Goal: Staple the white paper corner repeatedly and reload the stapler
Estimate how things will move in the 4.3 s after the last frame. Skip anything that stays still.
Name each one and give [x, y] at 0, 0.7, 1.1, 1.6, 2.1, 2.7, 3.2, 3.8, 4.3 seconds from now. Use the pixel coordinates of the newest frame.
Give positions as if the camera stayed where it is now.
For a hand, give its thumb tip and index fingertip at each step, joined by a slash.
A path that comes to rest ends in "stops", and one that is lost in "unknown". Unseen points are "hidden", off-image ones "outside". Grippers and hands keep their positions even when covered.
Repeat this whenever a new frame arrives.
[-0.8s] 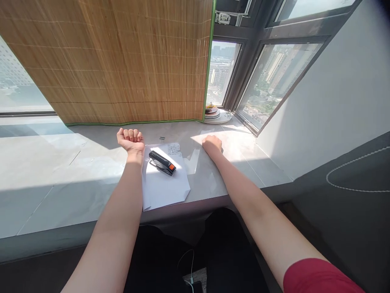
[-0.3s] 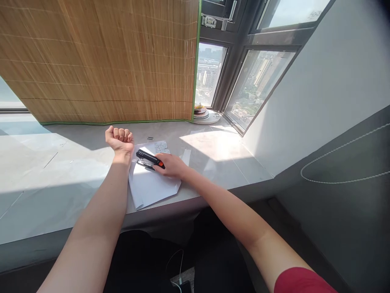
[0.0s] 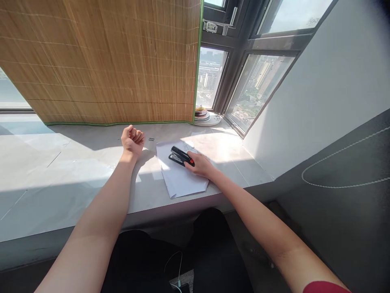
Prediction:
black stapler with orange button: [182, 157] [189, 158] [186, 158] [186, 158] [184, 148] [188, 145] [184, 162] stops
strip of staples: hidden hidden hidden hidden hidden [161, 149] [169, 149] [180, 148] [205, 141]
left hand: [132, 123]/[130, 138] [171, 152]/[165, 156] [171, 156]/[164, 158] [160, 132]/[165, 147] [156, 127]/[170, 138] [165, 140]/[173, 142] [175, 145]/[177, 143] [177, 144]/[178, 143] [154, 144]/[159, 141]
right hand: [184, 163]/[187, 162] [192, 158]/[192, 156] [197, 152]/[196, 153] [200, 150]/[206, 159] [183, 152]/[181, 147] [189, 148]/[185, 144] [181, 162]/[182, 160] [185, 149]/[182, 147] [204, 145]/[203, 141]

